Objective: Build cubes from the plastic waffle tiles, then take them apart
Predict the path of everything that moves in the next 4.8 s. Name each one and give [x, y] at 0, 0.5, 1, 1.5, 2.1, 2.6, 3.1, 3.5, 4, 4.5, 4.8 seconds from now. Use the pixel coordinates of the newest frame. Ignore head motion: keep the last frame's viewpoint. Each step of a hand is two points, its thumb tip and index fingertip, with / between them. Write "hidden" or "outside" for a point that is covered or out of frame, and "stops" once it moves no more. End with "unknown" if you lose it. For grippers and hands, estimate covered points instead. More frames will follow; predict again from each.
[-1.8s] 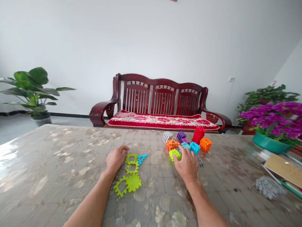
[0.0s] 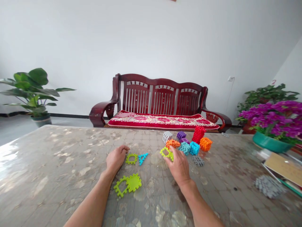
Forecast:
green tile with arched opening: [166, 153] [175, 152] hidden hidden hidden hidden hidden hidden hidden hidden hidden
green square frame tile: [132, 159] [132, 159] [132, 164] [134, 163] [145, 154] [148, 157] [174, 150] [174, 152] hidden hidden hidden
solid green waffle tile: [134, 182] [134, 182] [134, 182] [134, 182] [134, 182] [134, 182] [134, 182] [134, 182] [135, 180] [154, 167] [160, 160]
green open frame tile: [122, 187] [122, 187] [122, 187] [122, 187] [122, 187] [122, 187] [122, 187] [122, 187] [127, 181] [144, 168] [144, 167]
left hand: [124, 151]/[128, 150] [124, 151]/[128, 150] [127, 160]/[129, 158] [128, 161]/[131, 160] [141, 157]/[141, 155] [142, 158]/[147, 157] [116, 150]/[118, 144] [117, 150]/[119, 146] [118, 151]/[120, 148] stops
right hand: [167, 157]/[169, 147] [176, 154]/[178, 146] [149, 173]/[143, 169] [150, 171]/[145, 169] [151, 162]/[153, 154] [151, 162]/[153, 158] [175, 153]/[180, 147] [168, 158]/[170, 149] [129, 192]/[123, 183] [152, 169]/[150, 161] [163, 157]/[159, 153]

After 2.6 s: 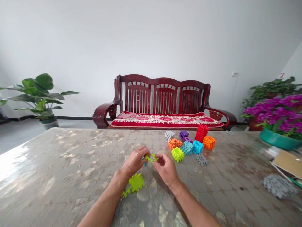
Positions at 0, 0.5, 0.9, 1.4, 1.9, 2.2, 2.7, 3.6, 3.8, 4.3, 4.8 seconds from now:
green square frame tile: [151, 158] [176, 150] [176, 152] hidden hidden hidden hidden hidden hidden hidden hidden
solid green waffle tile: [137, 182] [137, 182] [137, 182] [138, 180] [157, 167] [163, 160] [162, 163] [177, 151] hidden hidden hidden
green open frame tile: [126, 189] [126, 189] [126, 189] [130, 181] [146, 168] [146, 168] [146, 168] [146, 168] [146, 168] [150, 168] [152, 166]
left hand: [144, 159]/[149, 157] [119, 150]/[120, 145] [120, 151]/[122, 147] [121, 151]/[123, 148] stops
right hand: [153, 162]/[155, 158] [177, 153]/[182, 146] [170, 158]/[172, 149] [132, 192]/[126, 183] [155, 169]/[152, 161] [165, 157]/[161, 153] [163, 167]/[162, 155] [176, 152]/[178, 146] [160, 162]/[158, 155] [155, 173]/[150, 172] [153, 171]/[152, 163]

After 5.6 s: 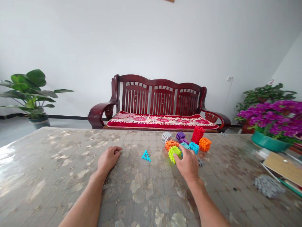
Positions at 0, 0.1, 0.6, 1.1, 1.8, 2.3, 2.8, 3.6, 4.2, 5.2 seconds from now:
blue triangular tile: [146, 156] [146, 156] [146, 154] [150, 162] [162, 147] [195, 145] hidden hidden hidden hidden
right hand: [177, 153]/[179, 145] [176, 153]/[177, 146] [143, 171]/[142, 158] [154, 167]/[153, 166] [170, 150]/[169, 151] [201, 148]/[200, 150] [191, 153]/[189, 156] [184, 160]/[182, 164] stops

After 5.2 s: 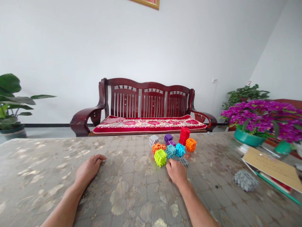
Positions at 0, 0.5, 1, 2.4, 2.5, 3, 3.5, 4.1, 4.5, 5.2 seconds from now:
stack of light gray waffle tiles: [154, 141] [154, 141] [154, 141] [154, 141] [154, 141] [154, 141] [154, 141] [146, 147] [115, 161] [126, 169]
left hand: [100, 161]/[104, 160] [100, 161]/[104, 160] [100, 160]/[105, 160] [100, 161]/[104, 160] [100, 160]/[104, 161] [98, 162]/[104, 161] [98, 162]/[104, 162] [98, 163]/[104, 162] [106, 161]/[107, 153] [115, 171]/[120, 168]
right hand: [170, 163]/[169, 167] [170, 163]/[169, 167] [170, 163]/[169, 167] [170, 163]/[169, 167] [170, 163]/[169, 167] [175, 157]/[173, 162] [149, 139]/[154, 131] [146, 150]/[143, 145] [114, 163]/[114, 152] [137, 162]/[135, 153]

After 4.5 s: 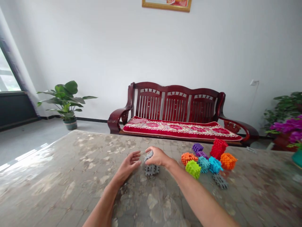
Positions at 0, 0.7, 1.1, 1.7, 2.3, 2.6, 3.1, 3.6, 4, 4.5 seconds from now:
stack of light gray waffle tiles: [151, 164] [163, 175] [164, 177] [171, 180] [178, 181] [167, 182] stops
stack of lime green waffle tiles: [193, 169] [193, 169] [193, 169] [193, 169] [192, 169] [191, 168] [169, 169] [162, 173] [178, 180] [180, 182]
left hand: [141, 162]/[140, 153] [148, 173]/[153, 171] [148, 161]/[150, 159] [161, 174]/[161, 161] [167, 177]/[171, 168] [146, 165]/[147, 160] [145, 165]/[147, 162] [153, 172]/[154, 162] [149, 175]/[153, 167] [146, 167]/[148, 165]
right hand: [147, 165]/[146, 153] [169, 169]/[166, 159] [171, 169]/[169, 157] [181, 175]/[180, 161] [191, 174]/[195, 163] [191, 174]/[192, 165] [175, 175]/[167, 162] [167, 169]/[159, 162] [187, 176]/[176, 168] [186, 160]/[184, 147]

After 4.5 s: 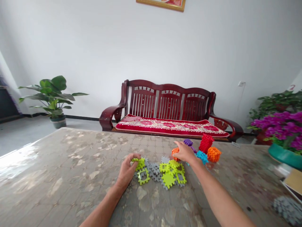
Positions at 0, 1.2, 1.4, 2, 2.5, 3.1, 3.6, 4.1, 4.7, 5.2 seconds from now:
stack of dark orange waffle tiles: [176, 154] [141, 167] [143, 169] [144, 166] stops
stack of teal waffle tiles: hidden hidden hidden [189, 157] [187, 158] [186, 162] [158, 159] [147, 167] [148, 171] [146, 170]
left hand: [136, 162]/[139, 160] [136, 158]/[139, 153] [142, 163]/[141, 154] [136, 159]/[137, 151] [136, 160]/[138, 153] [133, 158]/[135, 152] [129, 154]/[132, 150] [130, 154]/[135, 151] [132, 154]/[136, 152] [133, 155]/[137, 153]
right hand: [176, 155]/[175, 143] [147, 155]/[146, 150] [159, 156]/[155, 150] [185, 155]/[189, 146] [186, 162]/[188, 155] [187, 165]/[183, 157] [155, 159]/[155, 151] [150, 154]/[150, 151] [150, 160]/[149, 153] [169, 154]/[170, 142]

